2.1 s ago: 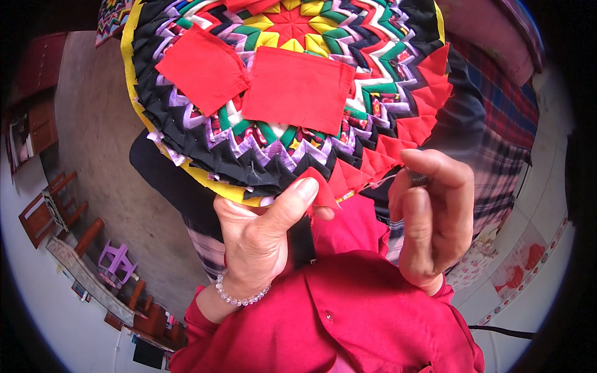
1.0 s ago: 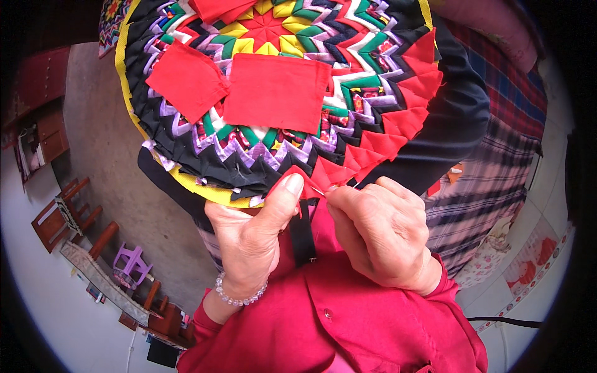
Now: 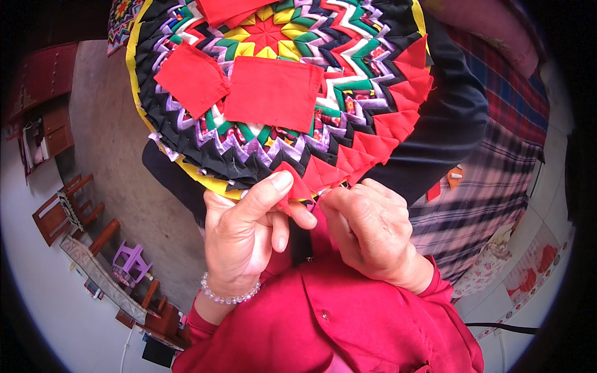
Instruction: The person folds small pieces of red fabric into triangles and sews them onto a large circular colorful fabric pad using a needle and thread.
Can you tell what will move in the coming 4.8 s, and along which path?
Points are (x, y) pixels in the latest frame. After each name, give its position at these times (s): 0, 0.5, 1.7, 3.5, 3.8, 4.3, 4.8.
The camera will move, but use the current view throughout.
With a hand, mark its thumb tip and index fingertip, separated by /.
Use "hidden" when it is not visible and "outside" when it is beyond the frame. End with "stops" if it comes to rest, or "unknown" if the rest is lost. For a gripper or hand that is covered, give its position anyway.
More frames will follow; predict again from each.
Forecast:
sewing needle with thread: (318, 195) hidden (316, 193) (324, 212) (314, 209) hidden hidden
left hand: (278, 177)/(288, 177) (279, 180)/(291, 174) (282, 182)/(290, 180) (288, 187)/(288, 180) (288, 188)/(289, 183) (292, 195)/(292, 181) (290, 192)/(298, 190)
right hand: (334, 201)/(330, 198) (333, 208)/(332, 197) (346, 202)/(339, 194) (346, 214)/(349, 208) (326, 196)/(322, 195) (336, 198)/(329, 196) (332, 197)/(329, 197)

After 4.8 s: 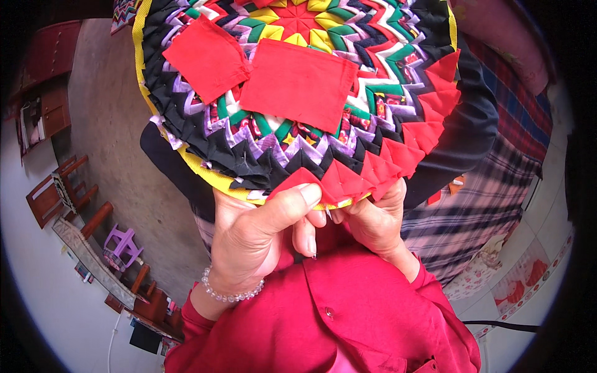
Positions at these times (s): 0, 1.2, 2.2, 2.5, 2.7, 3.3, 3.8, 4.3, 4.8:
round colorful patchwork pad: (295, 76) (313, 32) (312, 25) (305, 34) (307, 34) (312, 54) (311, 65) stops
sewing needle with thread: hidden hidden hidden (335, 199) (447, 273) (350, 184) (346, 171) stops
folded red fabric triangle: (301, 181) (318, 160) (325, 159) (328, 162) (330, 161) (324, 164) stops
left hand: (303, 189)/(311, 187) (335, 167)/(319, 128) (340, 166)/(331, 143) (336, 168)/(327, 158) (340, 171)/(328, 149) (332, 172)/(325, 162) (332, 174)/(324, 164) (332, 174)/(324, 165) (334, 179)/(328, 173)
right hand: (343, 195)/(340, 195) (353, 163)/(355, 156) (359, 176)/(358, 167) (378, 225)/(393, 221) (476, 295)/(481, 297) (376, 200)/(374, 192) (371, 190)/(366, 174) (373, 191)/(366, 174) (368, 195)/(365, 169)

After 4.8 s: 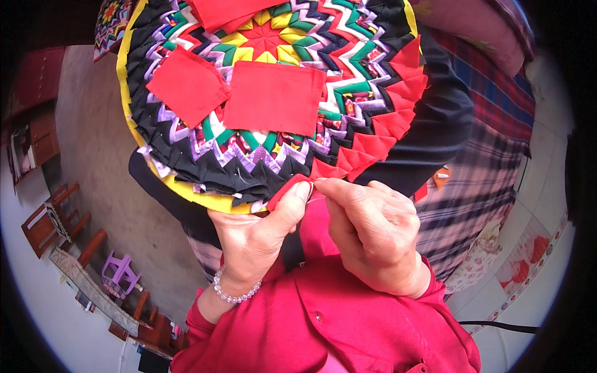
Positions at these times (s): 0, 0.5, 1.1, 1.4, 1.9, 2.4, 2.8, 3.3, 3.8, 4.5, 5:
round colorful patchwork pad: (269, 87) (255, 87) (264, 75) (270, 72) (268, 77) (270, 88) (270, 84) (270, 92) (270, 90) (263, 90) (264, 92)
folded red fabric triangle: (293, 185) (308, 195) (297, 190) (290, 193) (288, 196) (297, 201) (292, 204) (294, 198) (292, 195) (294, 191) (290, 192)
left hand: (303, 195)/(296, 190) (297, 202)/(308, 179) (302, 194)/(299, 190) (293, 201)/(296, 198) (291, 202)/(293, 197) (301, 209)/(301, 207) (299, 209)/(301, 202) (296, 210)/(298, 209) (298, 205)/(298, 205) (302, 193)/(299, 192) (302, 200)/(297, 195)
right hand: (339, 207)/(330, 183) (337, 190)/(332, 179) outside (342, 163)/(336, 152) (334, 164)/(302, 147) (337, 160)/(312, 144) (343, 157)/(322, 135) (371, 137)/(344, 118) (366, 145)/(354, 128) (339, 231)/(315, 198) (335, 215)/(309, 184)

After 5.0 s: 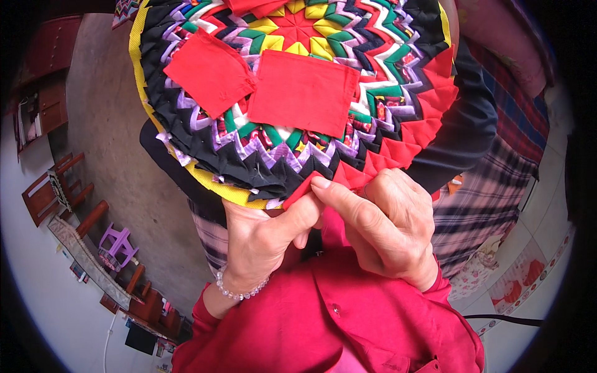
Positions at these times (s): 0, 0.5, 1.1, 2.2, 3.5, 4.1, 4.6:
folded red fabric triangle: (306, 186) (311, 183) (311, 189) (313, 186) (321, 188) (319, 188) (320, 193)
left hand: (318, 196)/(313, 191) (310, 192)/(310, 180) (300, 186)/(305, 184) (299, 183)/(298, 180) (308, 177)/(302, 180) (305, 180)/(298, 184) (308, 184)/(298, 182)
right hand: (347, 214)/(328, 181) (350, 205)/(330, 176) (350, 205)/(334, 176) (337, 219)/(330, 183) (350, 209)/(364, 189) (337, 201)/(341, 195) (371, 217)/(373, 215)

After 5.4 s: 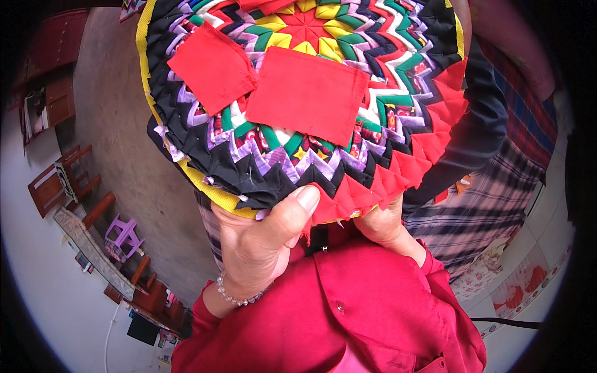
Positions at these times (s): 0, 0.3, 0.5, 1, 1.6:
left hand: (310, 191)/(289, 190) (310, 194)/(288, 195) (311, 194)/(291, 195) (311, 197)/(295, 191) (318, 207)/(303, 183)
right hand: (332, 198)/(345, 156) (336, 194)/(337, 162) (334, 197)/(335, 167) (333, 198)/(331, 167) (331, 198)/(325, 175)

